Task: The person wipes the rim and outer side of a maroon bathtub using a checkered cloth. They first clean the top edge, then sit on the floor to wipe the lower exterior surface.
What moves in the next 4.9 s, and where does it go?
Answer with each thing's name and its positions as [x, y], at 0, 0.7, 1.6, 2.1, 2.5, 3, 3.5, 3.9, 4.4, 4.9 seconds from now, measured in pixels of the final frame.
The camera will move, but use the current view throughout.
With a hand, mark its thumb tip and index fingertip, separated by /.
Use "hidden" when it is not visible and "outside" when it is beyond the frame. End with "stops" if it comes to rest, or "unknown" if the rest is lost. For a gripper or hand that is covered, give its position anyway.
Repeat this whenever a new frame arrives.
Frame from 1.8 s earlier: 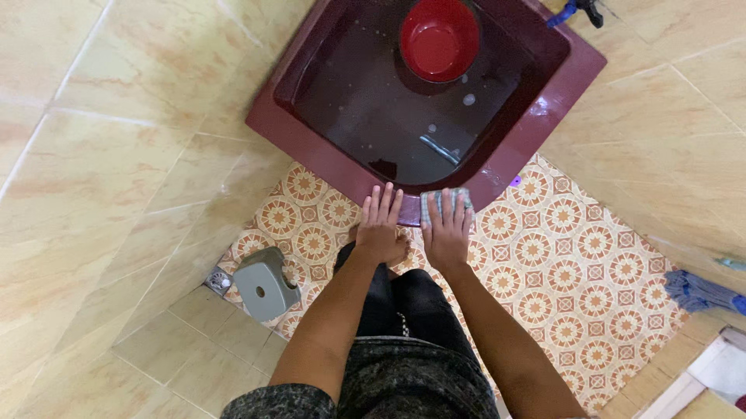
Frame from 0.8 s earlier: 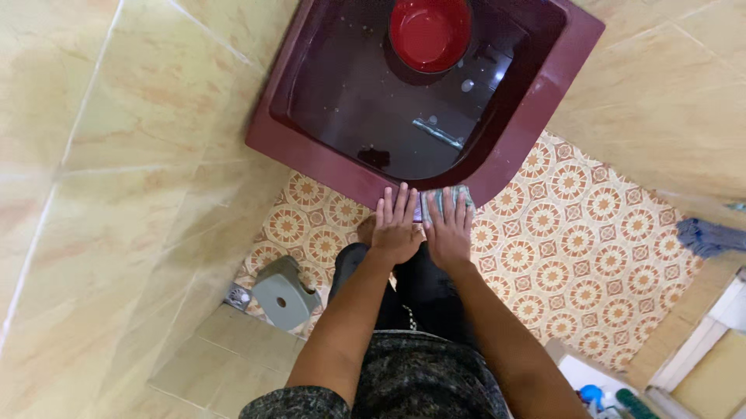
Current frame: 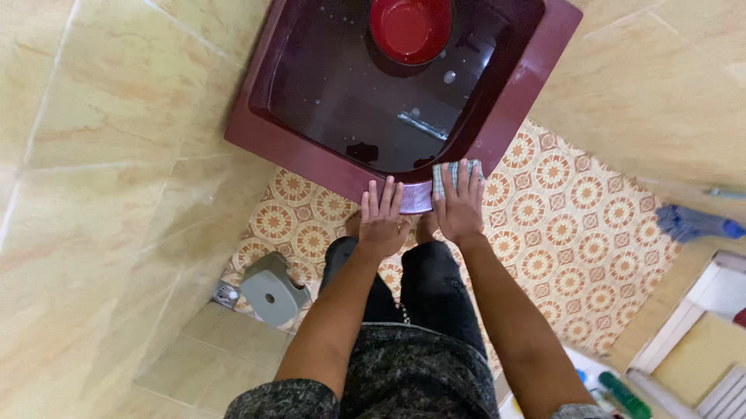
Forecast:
green and white checkered cloth: [457, 179] [481, 162] [499, 146] [518, 124] [562, 47] [565, 35] [567, 40] [563, 33] [561, 31] [556, 31]
left hand: [409, 221]/[398, 184] [439, 204]/[411, 180] [469, 192]/[446, 166] [486, 170]/[470, 140] [509, 134]/[498, 103] [529, 98]/[520, 64] [529, 97]/[522, 60] [525, 93]/[509, 60] [516, 119]/[502, 87] [509, 124]/[485, 96]
right hand: [437, 194]/[445, 166] [465, 181]/[464, 152] [484, 165]/[483, 134] [502, 142]/[504, 114] [538, 63]/[552, 27] [547, 50]/[561, 16] [549, 60]/[561, 27] [547, 60]/[554, 25] [548, 59]/[546, 23] [544, 58]/[540, 22]

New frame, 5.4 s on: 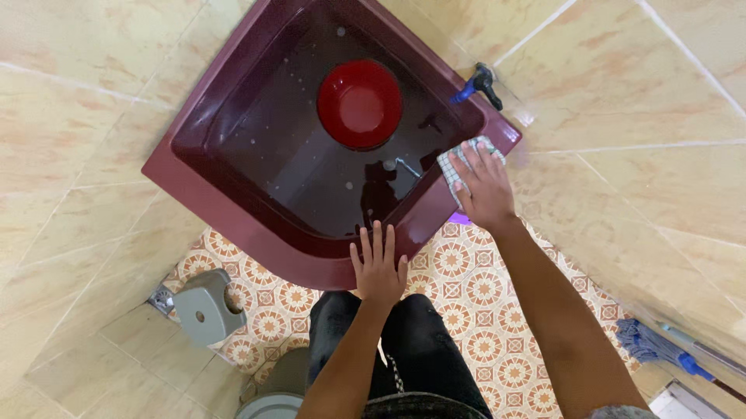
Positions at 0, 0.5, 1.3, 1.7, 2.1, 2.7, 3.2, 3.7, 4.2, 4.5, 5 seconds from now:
green and white checkered cloth: [471, 164] [432, 213] [441, 204] [399, 255] [393, 251] [325, 287] [334, 276] [271, 256] [248, 255] [196, 211] [191, 232]
left hand: [402, 256]/[389, 226] [395, 264]/[380, 237] [364, 283]/[352, 259] [351, 290]/[340, 265] [336, 292]/[329, 267] [316, 298]/[313, 272] [353, 291]/[343, 258] [284, 262]/[278, 232] [258, 265]/[260, 238] [210, 219]/[199, 188] [205, 245]/[202, 217]
right hand: [457, 184]/[452, 156] [421, 231]/[414, 206] [426, 225]/[428, 198] [385, 277]/[382, 251] [374, 267]/[381, 239] [339, 293]/[343, 264] [366, 282]/[370, 256] [324, 294]/[324, 263] [282, 281]/[279, 251] [254, 269]/[253, 237] [233, 263]/[235, 231]

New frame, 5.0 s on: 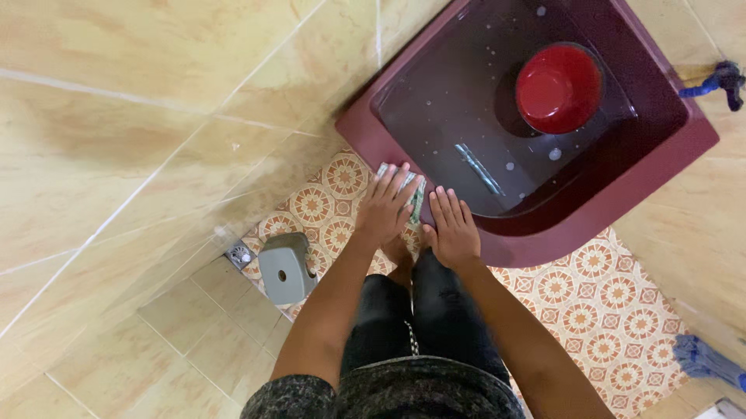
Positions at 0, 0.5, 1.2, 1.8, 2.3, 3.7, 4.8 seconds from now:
green and white checkered cloth: [401, 190] [385, 142] [372, 122] [369, 133] [370, 139] [399, 213] [401, 278]
left hand: [411, 204]/[418, 176] [390, 153]/[403, 124] [383, 133]/[379, 96] [379, 143]/[381, 108] [380, 156]/[388, 121] [395, 208]/[396, 194] [393, 250]/[384, 236]
right hand: [426, 225]/[434, 194] [403, 204]/[410, 171] [403, 186]/[408, 154] [398, 186]/[407, 152] [396, 196]/[413, 167] [413, 221]/[414, 218] [429, 283]/[451, 272]

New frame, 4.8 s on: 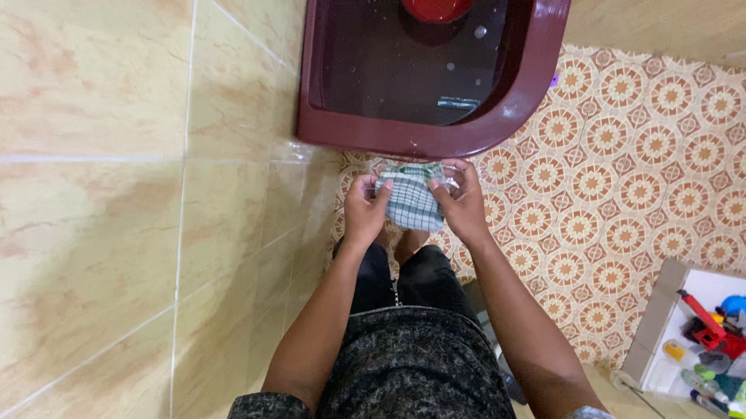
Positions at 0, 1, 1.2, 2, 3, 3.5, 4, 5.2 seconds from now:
green and white checkered cloth: [413, 197] [392, 182] [398, 182] [397, 191] [395, 198] [388, 197] stops
left hand: [391, 182]/[380, 179] [374, 177]/[370, 172] [379, 175]/[375, 171] [385, 181]/[381, 182] [384, 191]/[380, 185] [379, 197]/[374, 192] [379, 199]/[379, 187] [384, 197]/[388, 194]
right hand: [432, 182]/[444, 162] [403, 182]/[411, 168] [410, 181]/[416, 170] [404, 186]/[409, 180] [403, 199]/[409, 190] [401, 200]/[406, 199] [397, 199]/[401, 197] [391, 201]/[391, 184]

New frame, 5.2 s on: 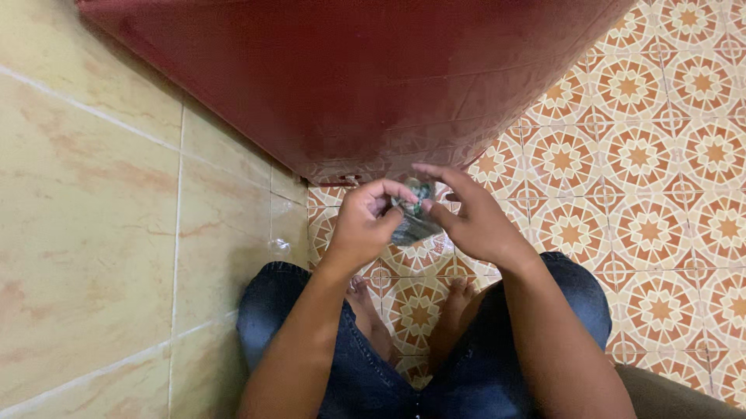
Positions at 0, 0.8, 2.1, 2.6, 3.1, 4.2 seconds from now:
green and white checkered cloth: [414, 212] [418, 210] [466, 200] [468, 197] [442, 207] [443, 183]
left hand: [405, 210]/[413, 198] [381, 187]/[387, 175] [402, 229]/[395, 235] [345, 222]/[358, 201] [316, 201]/[333, 184] [303, 164]/[300, 166]
right hand: [425, 208]/[416, 167] [452, 199]/[454, 188] [543, 149]/[542, 156] [572, 160]/[573, 165] [563, 190]/[570, 189] [619, 155]/[617, 152]

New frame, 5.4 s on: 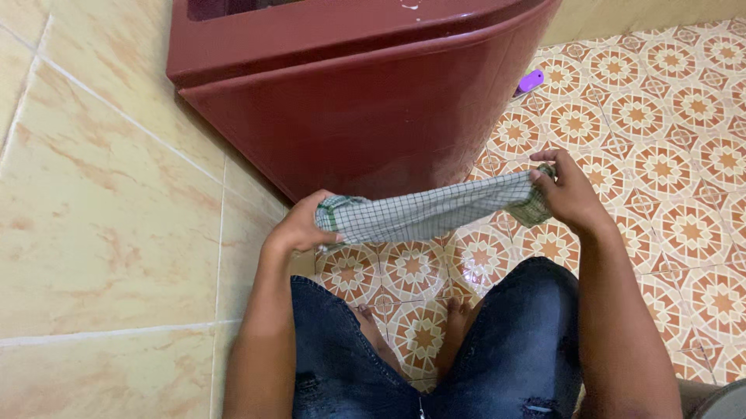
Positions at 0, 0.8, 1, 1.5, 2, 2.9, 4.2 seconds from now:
green and white checkered cloth: [431, 211] [425, 225] [432, 214] [435, 212] [437, 207] [434, 242] [412, 255]
left hand: [341, 239]/[339, 205] [321, 189]/[314, 184] [317, 187]/[313, 180] [308, 182]/[307, 176] [323, 201]/[317, 193] [410, 225]/[410, 212] [381, 247]/[398, 242]
right hand: [531, 173]/[533, 159] [536, 199]/[534, 175] [543, 181]/[547, 160] [553, 177]/[560, 152] [564, 189]/[562, 185] [447, 230]/[447, 234] [443, 243]/[428, 231]

